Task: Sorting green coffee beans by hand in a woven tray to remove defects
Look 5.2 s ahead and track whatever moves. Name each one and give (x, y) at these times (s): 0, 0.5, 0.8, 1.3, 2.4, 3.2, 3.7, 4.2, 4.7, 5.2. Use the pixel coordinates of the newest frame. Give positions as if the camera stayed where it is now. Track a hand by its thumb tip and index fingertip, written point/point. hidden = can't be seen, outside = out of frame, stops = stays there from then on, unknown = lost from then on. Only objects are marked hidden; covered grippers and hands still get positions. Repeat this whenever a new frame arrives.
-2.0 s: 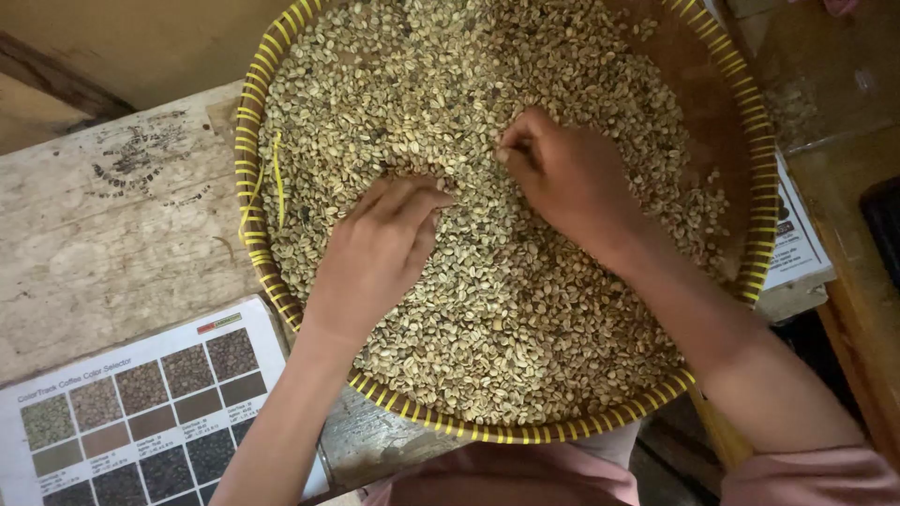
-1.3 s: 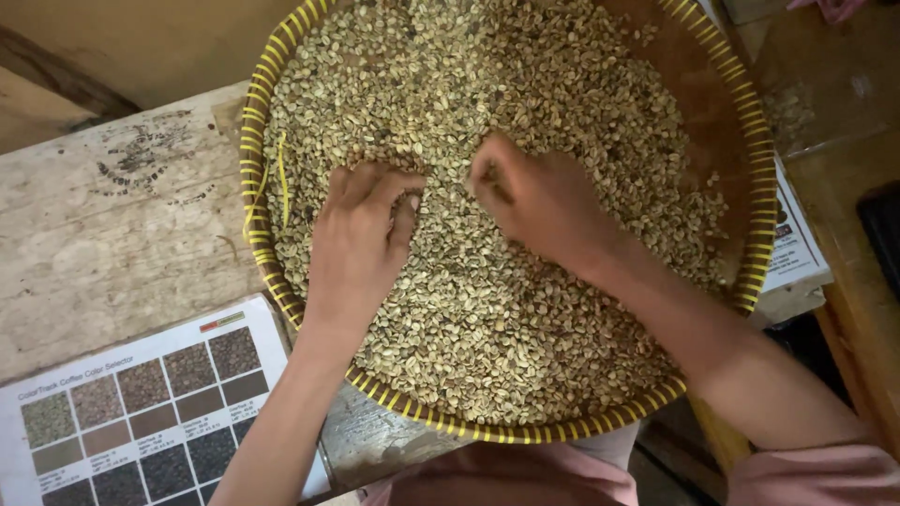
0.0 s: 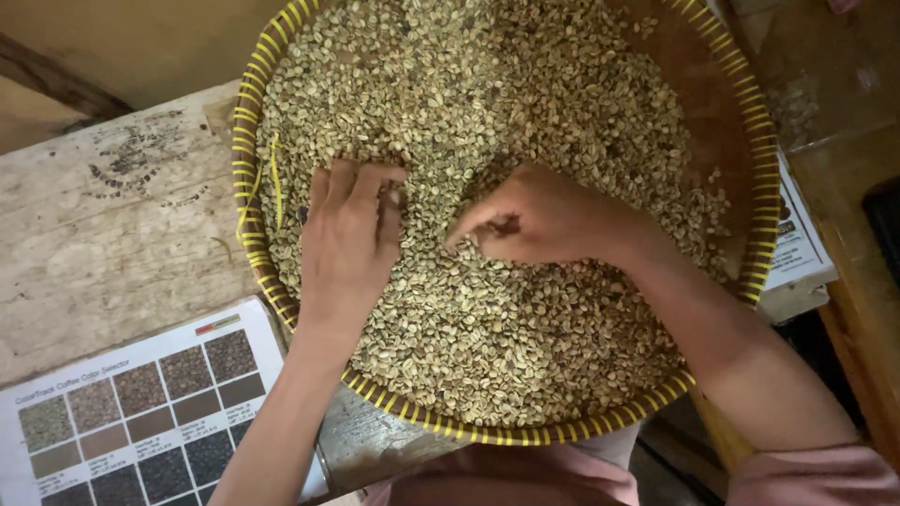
left hand: (383, 203)/(399, 184) (438, 225)/(434, 212) (454, 259)/(457, 238) (428, 220)/(436, 209) (433, 223)/(448, 220) (456, 240)/(466, 230) (454, 245)/(464, 232) (457, 239)/(464, 228) (456, 240)/(466, 224) (447, 233)/(448, 226)
right hand: (487, 234)/(455, 241) (491, 225)/(477, 205) (496, 217)/(476, 183) (478, 265)/(463, 227) (512, 202)/(503, 182) (516, 238)/(508, 216) (507, 243)/(497, 223) (512, 241)/(498, 224) (519, 184)/(493, 196) (524, 161)/(490, 173)

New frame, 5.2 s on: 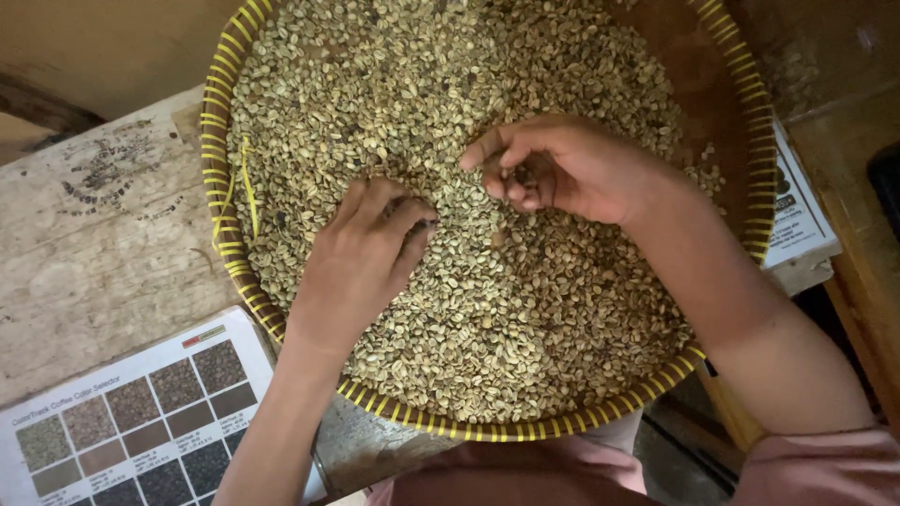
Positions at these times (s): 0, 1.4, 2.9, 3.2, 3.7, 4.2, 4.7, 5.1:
left hand: (424, 233)/(425, 225) (422, 243)/(443, 242) (378, 214)/(392, 199) (387, 210)/(396, 199) (420, 234)/(427, 216) (436, 261)/(437, 249) (452, 257)/(449, 251) (443, 247)/(443, 238)
right hand: (497, 153)/(465, 167) (511, 126)/(503, 157) (450, 238)/(466, 250) (496, 113)/(486, 147) (478, 153)/(472, 166) (492, 230)/(466, 179) (486, 195)/(478, 194) (485, 234)/(468, 228)

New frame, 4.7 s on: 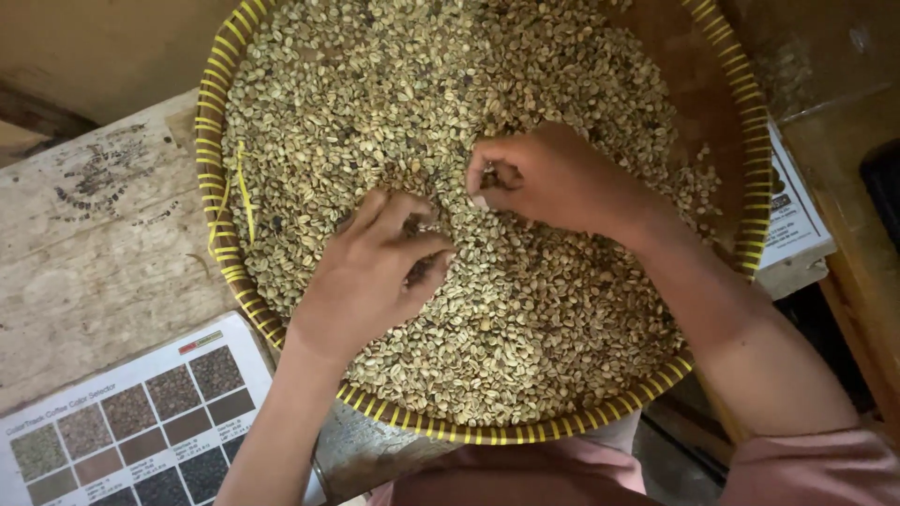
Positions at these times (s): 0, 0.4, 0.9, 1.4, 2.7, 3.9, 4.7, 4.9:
left hand: (451, 260)/(448, 255) (442, 251)/(442, 242) (439, 251)/(439, 242) (437, 249)/(441, 241) (467, 267)/(460, 261) (383, 206)/(380, 169) (355, 208)/(371, 177) (330, 203)/(349, 165)
right hand: (484, 198)/(476, 197) (484, 238)/(467, 232) (507, 231)/(489, 228) (505, 251)/(490, 248) (493, 247)/(476, 238) (592, 54)/(596, 53) (484, 113)/(499, 131) (414, 183)/(422, 191)

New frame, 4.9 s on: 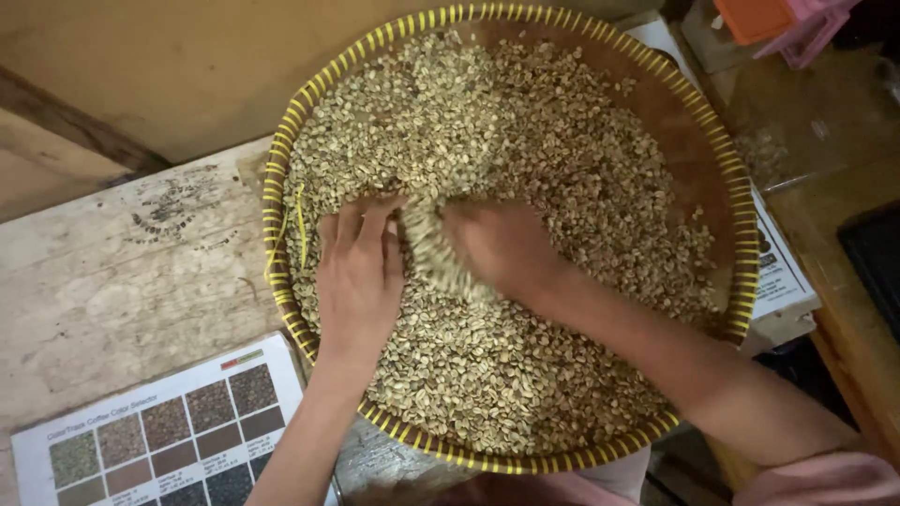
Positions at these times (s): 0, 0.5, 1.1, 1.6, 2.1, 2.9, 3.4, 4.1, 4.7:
pile of green coffee beans: (485, 246) (483, 241) (480, 235) stops
left hand: (380, 237)/(399, 206) (385, 230)/(404, 210) (404, 230)/(431, 221) (416, 245)/(425, 232) (428, 253)/(430, 237) (420, 236)/(421, 221) (420, 234)/(424, 225) (405, 231)/(415, 223) (430, 251)/(473, 231)
right hand: (448, 224)/(454, 232) (528, 147)/(516, 175) (551, 138)/(538, 134) (477, 225)/(506, 248) (477, 256)/(506, 260) (469, 278)/(455, 289) (454, 325)/(439, 308) (514, 168)/(511, 193) (549, 143)/(546, 151)

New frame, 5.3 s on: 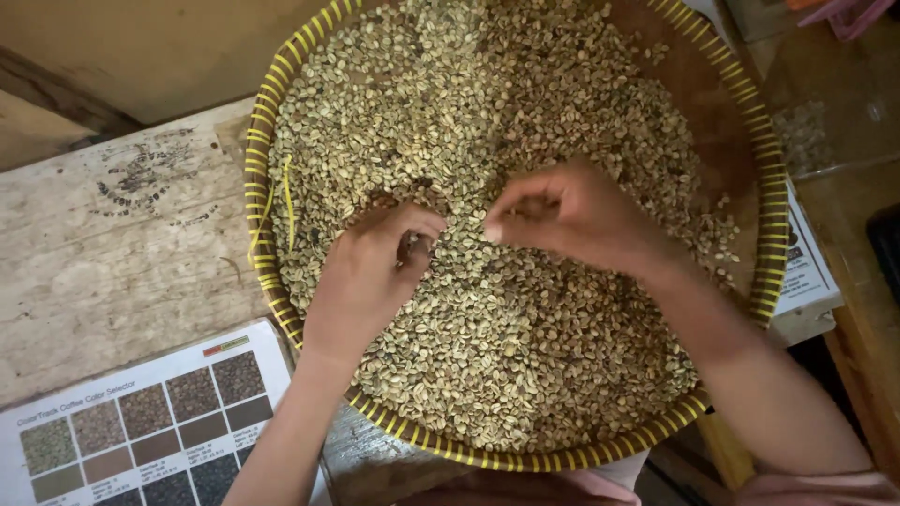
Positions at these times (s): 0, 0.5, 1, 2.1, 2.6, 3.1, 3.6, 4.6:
pile of green coffee beans: (485, 225) (485, 223) (489, 221) (491, 221) (490, 221) (489, 223) (490, 223) (514, 241)
left hand: (419, 245)/(445, 232) (416, 254)/(438, 238) (502, 305)/(495, 269) (430, 242)/(456, 229) (499, 308)/(513, 295) (489, 286)/(498, 267) (453, 244)/(453, 242) (462, 245)/(463, 242)
right hand: (490, 229)/(486, 226) (471, 278)/(463, 264) (527, 161)/(506, 179) (534, 143)/(556, 179) (530, 153)/(550, 188) (512, 171)/(540, 218) (542, 140)/(523, 164) (657, 228)/(648, 231)

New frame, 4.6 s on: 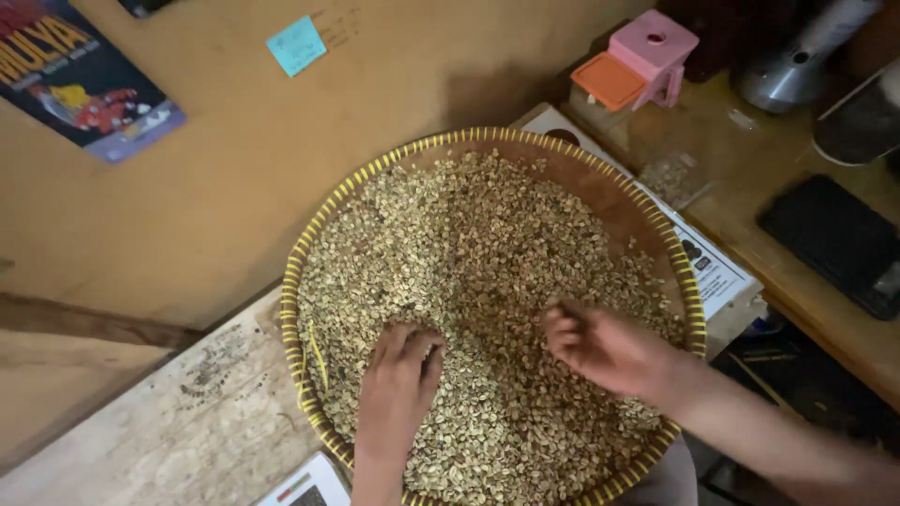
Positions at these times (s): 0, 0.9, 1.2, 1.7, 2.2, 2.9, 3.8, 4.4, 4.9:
left hand: (437, 352)/(436, 349) (447, 361)/(446, 354) (449, 361)/(446, 355) (448, 358)/(444, 352) (446, 358)/(444, 349) (404, 359)/(436, 335) (349, 279)/(359, 273) (465, 274)/(481, 285) (486, 441)/(455, 332)
right hand: (565, 301)/(557, 305) (797, 77)/(772, 99) (807, 85)/(779, 106) (795, 89)/(761, 104) (579, 361)/(565, 269) (487, 309)/(467, 262) (517, 232)/(507, 223) (512, 226)/(501, 211) (535, 394)/(517, 311)

